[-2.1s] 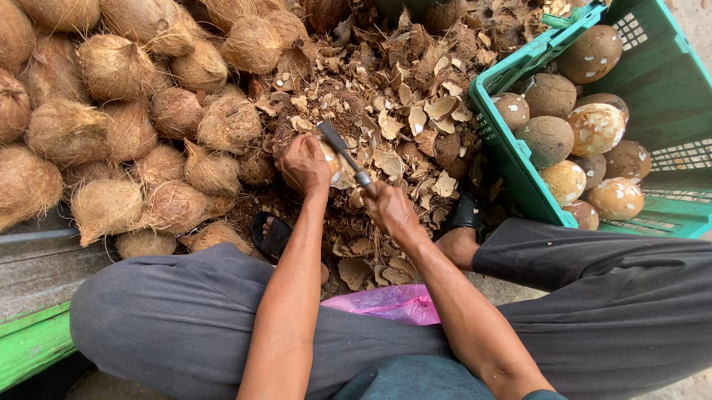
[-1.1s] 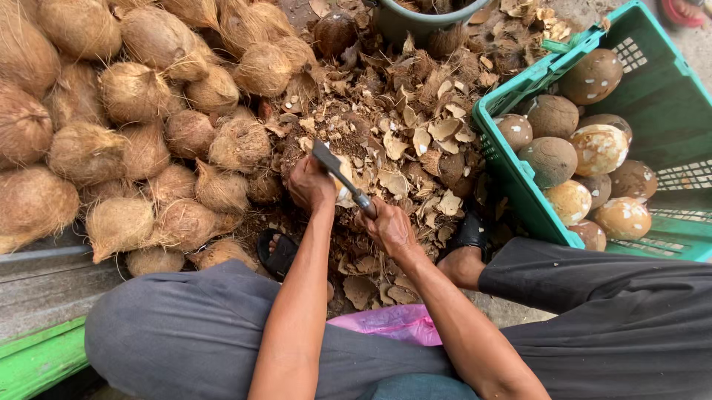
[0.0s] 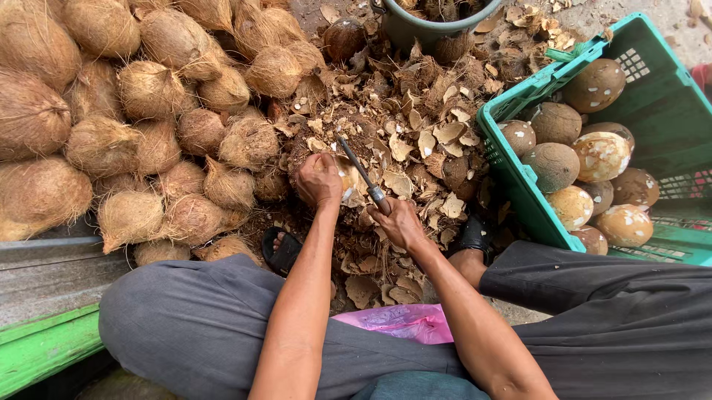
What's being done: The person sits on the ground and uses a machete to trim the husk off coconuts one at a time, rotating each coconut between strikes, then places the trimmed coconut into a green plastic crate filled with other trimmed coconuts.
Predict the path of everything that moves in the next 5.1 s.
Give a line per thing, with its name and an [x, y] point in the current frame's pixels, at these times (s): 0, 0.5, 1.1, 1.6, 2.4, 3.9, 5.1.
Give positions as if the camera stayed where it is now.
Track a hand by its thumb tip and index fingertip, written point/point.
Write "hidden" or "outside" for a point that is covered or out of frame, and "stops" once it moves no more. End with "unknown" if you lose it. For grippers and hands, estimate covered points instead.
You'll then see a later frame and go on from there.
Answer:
left hand: [322, 151]/[325, 158] [328, 154]/[325, 161] [339, 153]/[325, 153] [337, 159]/[326, 158] [336, 162]/[321, 158] [327, 158]/[319, 163] [329, 159]/[316, 161]
right hand: [368, 208]/[387, 219] [374, 210]/[379, 222] [368, 203]/[387, 218] [368, 212]/[383, 226] [365, 215]/[384, 228] [363, 208]/[372, 222] [358, 213]/[378, 223]

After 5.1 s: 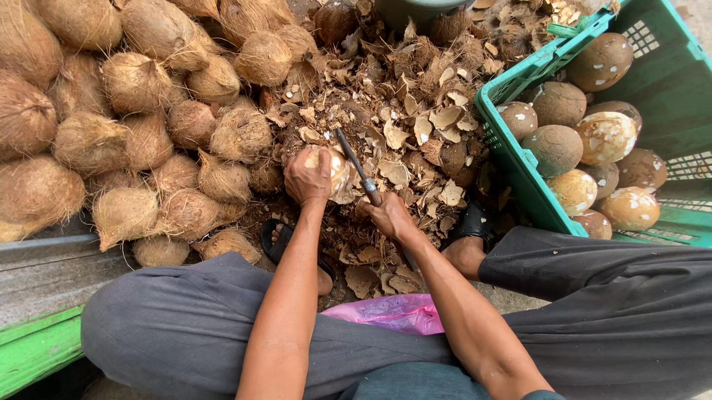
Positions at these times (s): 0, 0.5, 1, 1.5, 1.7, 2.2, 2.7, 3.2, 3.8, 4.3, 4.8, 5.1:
machete with wooden handle: [366, 182] [371, 172] [363, 173] [375, 170] [371, 173] [367, 182] [377, 170] [356, 184] [374, 195] [370, 191] [371, 200] [422, 178]
pale peeled coconut: [327, 170] [323, 161] [324, 166] [314, 165] [321, 149] [487, 115] [520, 105] stops
large brown hairy coconut: [21, 114] [21, 114] [21, 114] [21, 114] [21, 114] [21, 114] [21, 114] [21, 114] [21, 114] [9, 127] [21, 119] [2, 115]
left hand: [326, 147]/[314, 150] [340, 156]/[295, 127] [346, 195]/[308, 137] [333, 180]/[299, 144] [338, 161]/[303, 127] [503, 131]/[465, 89] [346, 99]/[332, 90] [258, 184]/[228, 179] [276, 191]/[225, 147] [85, 130]/[21, 122] [90, 132]/outside [72, 134]/outside
right hand: [357, 201]/[377, 211] [363, 192]/[381, 204] [361, 194]/[378, 204] [367, 192]/[386, 201] [362, 195]/[377, 204] [355, 201]/[372, 214] [366, 187]/[383, 201] [359, 201]/[377, 210] [375, 213]/[391, 222] [372, 209]/[388, 218] [370, 221]/[393, 226] [413, 198]/[432, 210]

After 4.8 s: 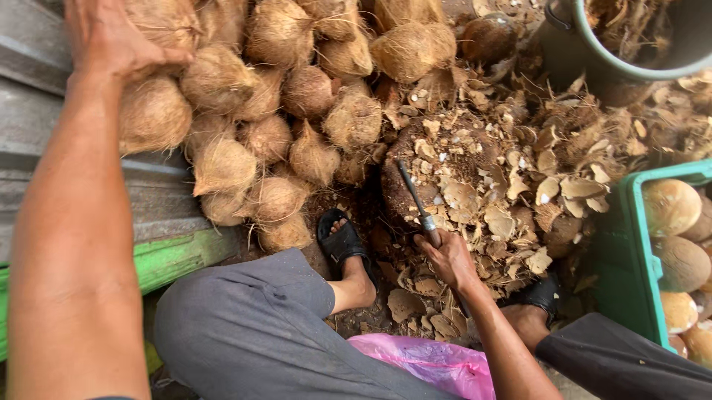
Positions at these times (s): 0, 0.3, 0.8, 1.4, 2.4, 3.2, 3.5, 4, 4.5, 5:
machete with wooden handle: [427, 221] [492, 222] [435, 194] [486, 194] [456, 203] [475, 191] [466, 190] [499, 184] [491, 198] [447, 198]
large brown hairy coconut: [150, 24] [133, 13] [233, 21] [416, 163] [406, 163] [410, 158] stops
left hand: [191, 52]/outside [173, 48]/outside [247, 11]/outside [427, 145]/[400, 124] [396, 128]/[382, 122] [406, 128]/[360, 105] [414, 134]/[392, 104] [397, 119]/[374, 130] [401, 123]/[375, 129] [406, 129]/[377, 130]
right hand: [418, 241]/[440, 255] [473, 237]/[487, 257] [429, 211]/[438, 221] [465, 208]/[471, 210] [439, 209]/[448, 228] [448, 208]/[456, 223] [445, 208]/[448, 223] [461, 199]/[467, 221] [450, 200]/[451, 219] [428, 214]/[435, 229]

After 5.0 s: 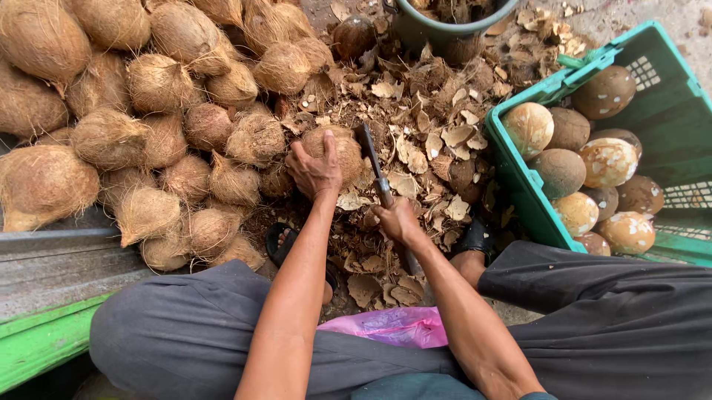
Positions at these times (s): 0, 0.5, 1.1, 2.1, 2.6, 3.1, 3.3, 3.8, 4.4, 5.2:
machete with wooden handle: [380, 183] [374, 184] [390, 175] [406, 177] [410, 176] [410, 176] [410, 176] [411, 172] [408, 143] [417, 158]
tuft of coconut husk: hidden [368, 161] [368, 161] [368, 161] [369, 173] [408, 191] hidden hidden hidden hidden
left hand: [326, 135]/[303, 145] [319, 129]/[307, 143] [313, 142]/[303, 147] [322, 137]/[299, 147] [357, 156]/[325, 130] [362, 170]/[324, 111] [365, 173]/[328, 120] [348, 144]/[317, 124] [323, 134]/[312, 147] [322, 133]/[320, 143]
right hand: [373, 204]/[383, 215] [367, 201]/[383, 214] [380, 193]/[389, 204] [397, 189]/[409, 160] [367, 182]/[373, 186] [409, 198]/[420, 194] [463, 41]/outside [418, 200]/[426, 184] [401, 177]/[407, 172] [398, 190]/[405, 201]

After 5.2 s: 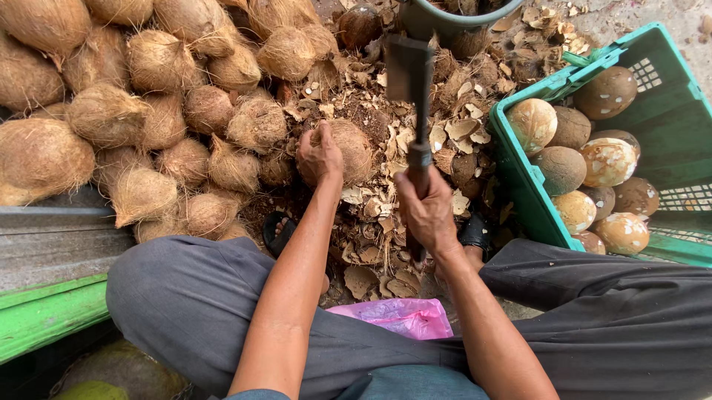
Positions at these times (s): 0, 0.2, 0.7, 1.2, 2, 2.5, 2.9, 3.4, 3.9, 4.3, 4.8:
machete with wooden handle: [419, 151] [403, 173] [385, 173] [380, 174] [391, 174] [383, 180] [388, 177] [383, 170] [401, 158] [399, 156] [397, 163]
left hand: [323, 124]/[320, 134] [323, 125]/[321, 136] [326, 123]/[322, 135] [325, 125]/[320, 136] [323, 128]/[322, 137] [306, 139]/[311, 147] [308, 133]/[311, 135] [319, 114]/[321, 125] [319, 116]/[322, 126] [320, 118]/[323, 128] [326, 120]/[325, 128]
right hand: [398, 183]/[405, 194] [383, 187]/[395, 202] [373, 188]/[388, 199] [374, 196]/[390, 207] [382, 196]/[396, 208] [379, 199]/[386, 208] [383, 199]/[396, 212] [374, 189]/[390, 206] [380, 182]/[392, 199] [380, 180]/[395, 198] [376, 181]/[389, 200]

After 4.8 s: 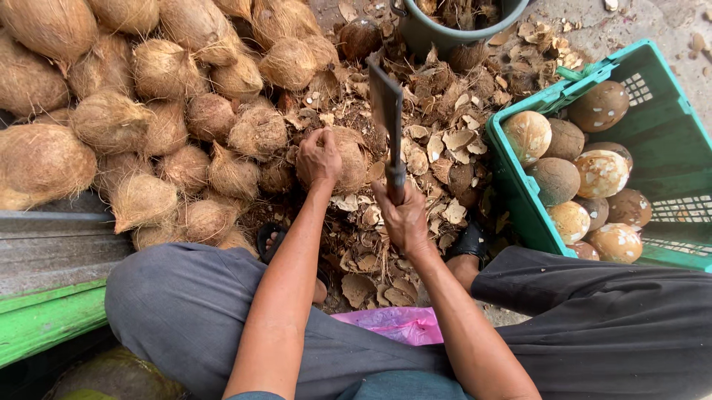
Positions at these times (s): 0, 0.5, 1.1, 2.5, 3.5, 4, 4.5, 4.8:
machete with wooden handle: [395, 171] [393, 182] [389, 184] [386, 178] [400, 183] [382, 190] [385, 189] [411, 165]
left hand: [325, 129]/[325, 136] [333, 135]/[331, 140] [343, 144]/[323, 130] [323, 130]/[324, 133] [320, 135]/[321, 142] [326, 141]/[320, 145] [338, 141]/[317, 125] [326, 129]/[323, 134]
right hand: [375, 189]/[387, 208] [384, 202]/[389, 213] [380, 211]/[393, 221] [374, 198]/[382, 213] [373, 195]/[383, 212] [374, 210]/[384, 224] [376, 215]/[387, 226] [392, 193]/[404, 210]

